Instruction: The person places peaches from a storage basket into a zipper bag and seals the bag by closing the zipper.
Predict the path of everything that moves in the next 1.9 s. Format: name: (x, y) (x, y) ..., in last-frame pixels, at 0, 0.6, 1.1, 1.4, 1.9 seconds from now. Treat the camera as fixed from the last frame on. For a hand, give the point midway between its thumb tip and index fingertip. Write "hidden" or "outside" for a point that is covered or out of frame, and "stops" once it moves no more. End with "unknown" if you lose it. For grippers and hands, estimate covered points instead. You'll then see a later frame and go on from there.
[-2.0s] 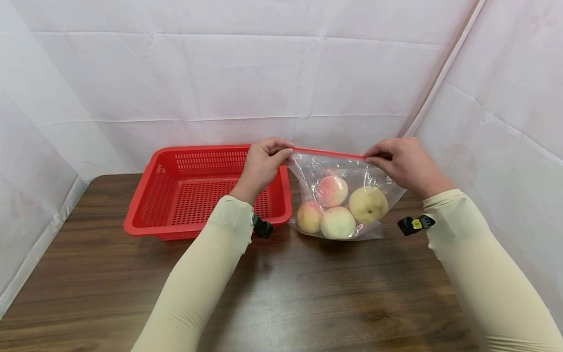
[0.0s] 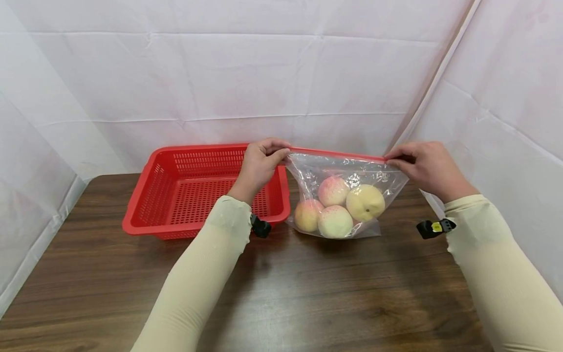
right hand: (377, 163) (382, 165) (387, 166) (391, 166) (393, 166)

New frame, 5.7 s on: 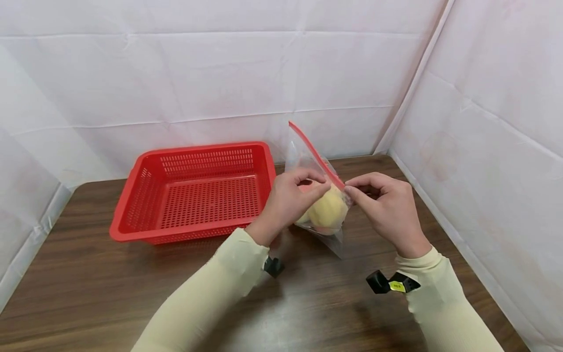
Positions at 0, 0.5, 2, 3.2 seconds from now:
clear zipper bag of peaches with red seal: hidden (315, 190) (321, 196) (324, 200)

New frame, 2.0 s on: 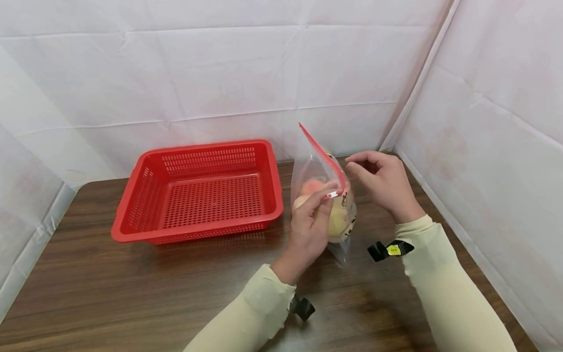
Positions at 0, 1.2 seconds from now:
left hand: (329, 192) (320, 199)
right hand: (339, 165) (317, 142)

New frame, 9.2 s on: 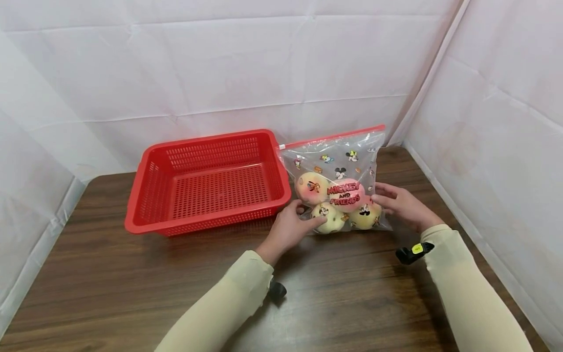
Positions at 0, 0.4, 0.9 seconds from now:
left hand: (308, 208) (312, 208) (322, 204)

